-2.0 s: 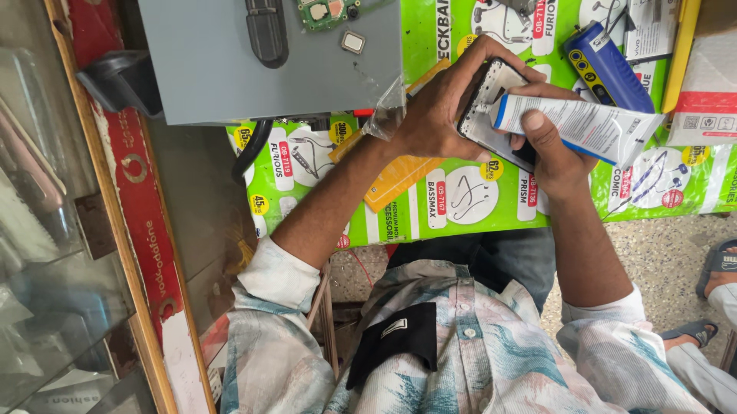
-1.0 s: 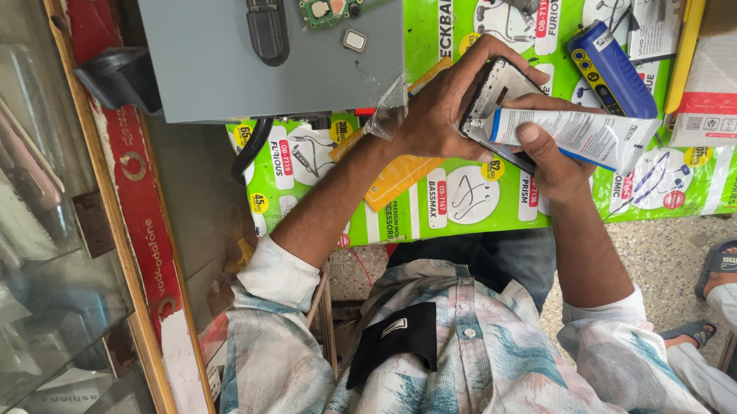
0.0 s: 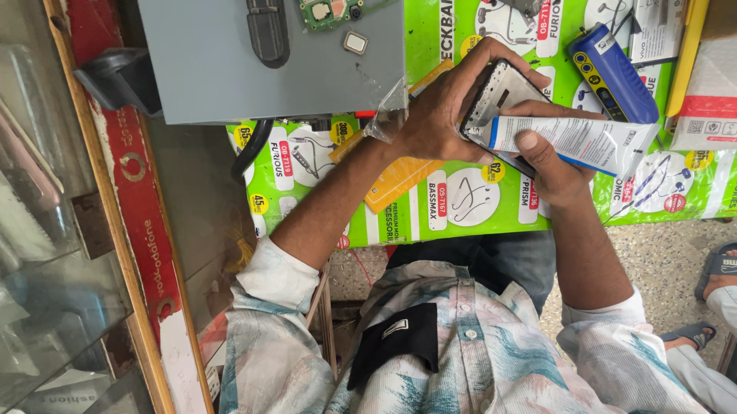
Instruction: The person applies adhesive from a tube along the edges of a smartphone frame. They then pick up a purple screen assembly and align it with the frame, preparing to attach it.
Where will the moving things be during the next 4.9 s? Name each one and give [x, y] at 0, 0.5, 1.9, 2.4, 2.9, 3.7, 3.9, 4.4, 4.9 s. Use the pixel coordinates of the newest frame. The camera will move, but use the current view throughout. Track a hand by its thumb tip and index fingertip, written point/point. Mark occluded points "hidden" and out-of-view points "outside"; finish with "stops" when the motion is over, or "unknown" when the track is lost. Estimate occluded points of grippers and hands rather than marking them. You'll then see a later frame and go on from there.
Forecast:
black and silver smartphone frame: [504, 103] [504, 105] [505, 104] [505, 102] [503, 103] [487, 133] [479, 144] stops
white and blue adhesive tube: [571, 140] [572, 140] [576, 140] [576, 136] [574, 138] [668, 120] [643, 130] [608, 124] [605, 122]
left hand: [495, 162]/[521, 76] [493, 165]/[520, 78] [493, 165]/[520, 77] [491, 162]/[520, 74] [493, 164]/[520, 74] [484, 74]/[543, 47] [484, 79]/[546, 84] [485, 75]/[532, 105] [486, 73]/[532, 110]
right hand: [523, 140]/[512, 115] [524, 138]/[513, 120] [530, 138]/[519, 121] [531, 134]/[519, 114] [527, 136]/[514, 120] [664, 115]/[642, 81] [620, 113]/[628, 78] [564, 98]/[574, 73] [560, 94]/[569, 78]

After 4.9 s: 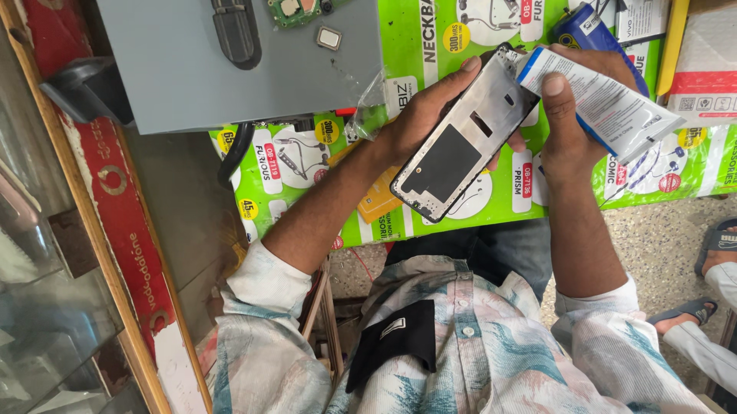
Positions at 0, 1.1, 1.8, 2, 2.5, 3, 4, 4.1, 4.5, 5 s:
white and blue adhesive tube: [597, 102] [592, 102] [583, 109] [586, 107] [581, 108] [581, 109] [572, 113] [568, 118] [570, 115] [566, 120]
right hand: [549, 76]/[558, 59] [548, 77]/[555, 56] [534, 91]/[541, 67] [539, 81]/[544, 60] [533, 87]/[534, 56] [527, 92]/[529, 61] [521, 100]/[527, 73] [515, 103]/[522, 72] [516, 98]/[527, 69] [516, 109]/[520, 80]

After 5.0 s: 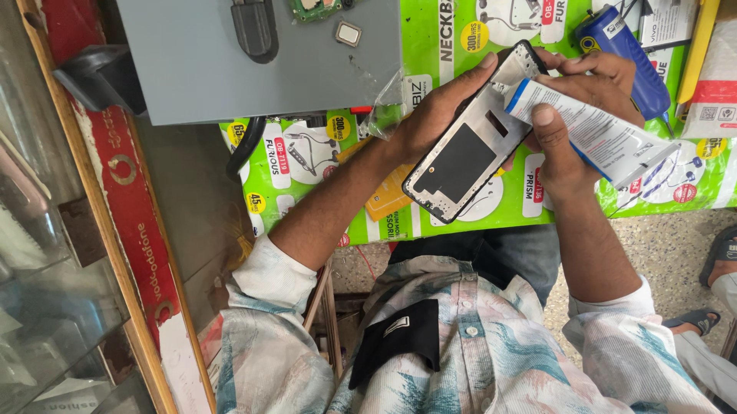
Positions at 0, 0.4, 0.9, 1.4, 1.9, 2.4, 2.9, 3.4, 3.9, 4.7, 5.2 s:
white and blue adhesive tube: [586, 129] [584, 131] [591, 137] [588, 137] [575, 142] [574, 141] [569, 144] [569, 146] [565, 152] [559, 155] [557, 159]
left hand: [484, 61]/[527, 94] [485, 59]/[532, 90] [490, 54]/[541, 64] stops
right hand: [536, 116]/[540, 86] [532, 118]/[536, 85] [537, 122]/[549, 87] [535, 119]/[546, 88] [523, 119]/[541, 92] [525, 116]/[542, 89] [517, 121]/[536, 100] [516, 125]/[533, 99] [514, 131]/[531, 101] [510, 135]/[527, 108] [507, 138]/[526, 108]

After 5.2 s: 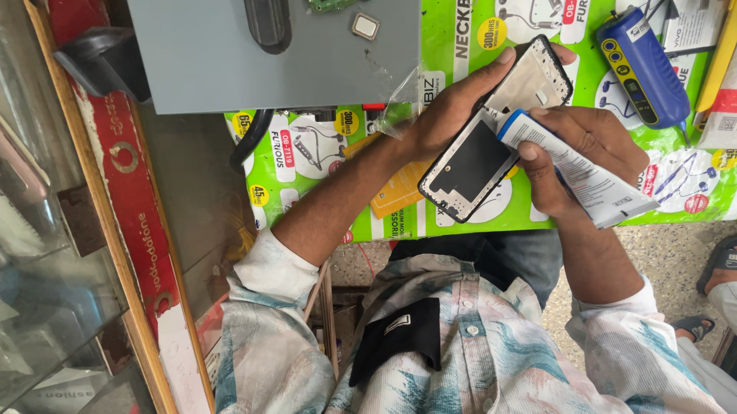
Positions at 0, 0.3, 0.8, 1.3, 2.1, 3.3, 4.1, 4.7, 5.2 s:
black and silver smartphone frame: [494, 129] [494, 128] [492, 128] [492, 127] [493, 126] [494, 122] [493, 125] [486, 117] [493, 114]
white and blue adhesive tube: [572, 166] [572, 170] [571, 167] [571, 167] [566, 171] [564, 172] [553, 183] [548, 183] [534, 188]
left hand: [506, 53]/[558, 67] [504, 54]/[558, 66] [505, 54]/[556, 66] [505, 54]/[555, 64] [502, 53]/[544, 63] [503, 50]/[543, 63] [504, 53]/[556, 65] [487, 50]/[551, 67] [498, 65]/[537, 65]
right hand: [522, 141]/[542, 112] [517, 148]/[539, 119] [518, 147]/[537, 118] [520, 142]/[535, 115] [513, 148]/[529, 122] [511, 151]/[526, 122] [503, 164]/[515, 137] [497, 169]/[512, 132] [486, 165]/[505, 136]

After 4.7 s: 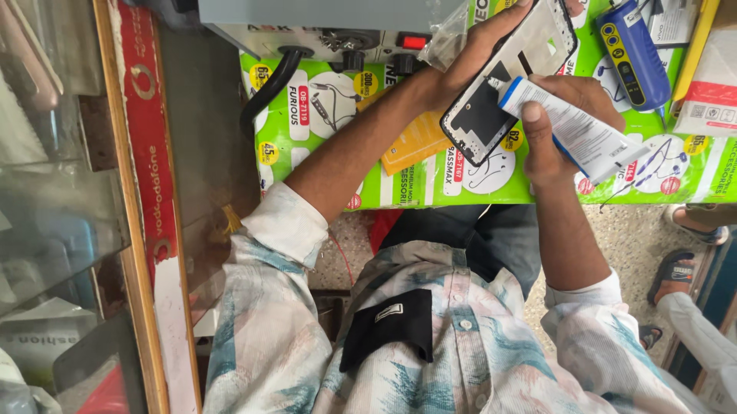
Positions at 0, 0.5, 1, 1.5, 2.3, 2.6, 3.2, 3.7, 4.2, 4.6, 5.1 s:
white and blue adhesive tube: [570, 125] [555, 133] [549, 138] [550, 134] [543, 143] [545, 141] [538, 149] [542, 145] [538, 152] stops
left hand: [521, 3]/[572, 27] [527, 20]/[554, 33] [531, 11]/[560, 35] [527, 7]/[558, 41] [527, 5]/[563, 40] [527, 8]/[556, 44] outside/[573, 16] [531, 0]/[574, 14] outside/[565, 41] stops
right hand: [526, 110]/[537, 83] [513, 110]/[529, 86] [511, 115]/[524, 95] [509, 110]/[524, 87] [503, 122]/[518, 98] [506, 120]/[518, 96] [494, 132]/[507, 106] [496, 123]/[511, 98] [493, 136]/[505, 110] stops

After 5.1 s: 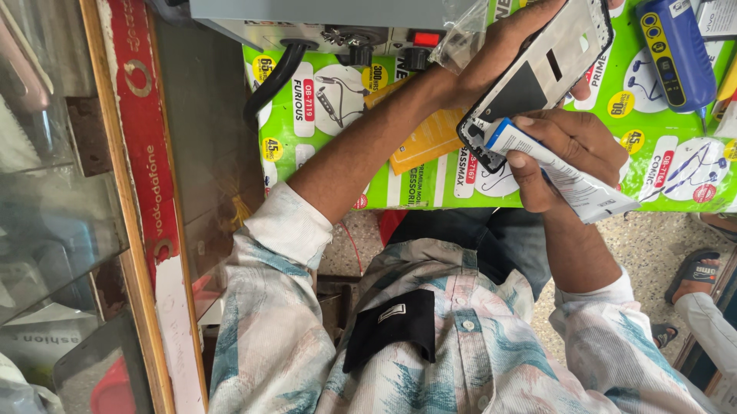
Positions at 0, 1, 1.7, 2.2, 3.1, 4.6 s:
white and blue adhesive tube: [558, 169] [550, 174] [550, 175] [552, 176] [557, 177] [608, 171]
left hand: outside/[595, 47] outside/[597, 36] outside/[584, 56] outside/[584, 57] outside/[586, 62] outside/[587, 54]
right hand: [510, 149]/[525, 122] [505, 154]/[515, 126] [504, 155]/[514, 127] [504, 155]/[512, 129] [508, 156]/[517, 133] [553, 167]/[551, 138]

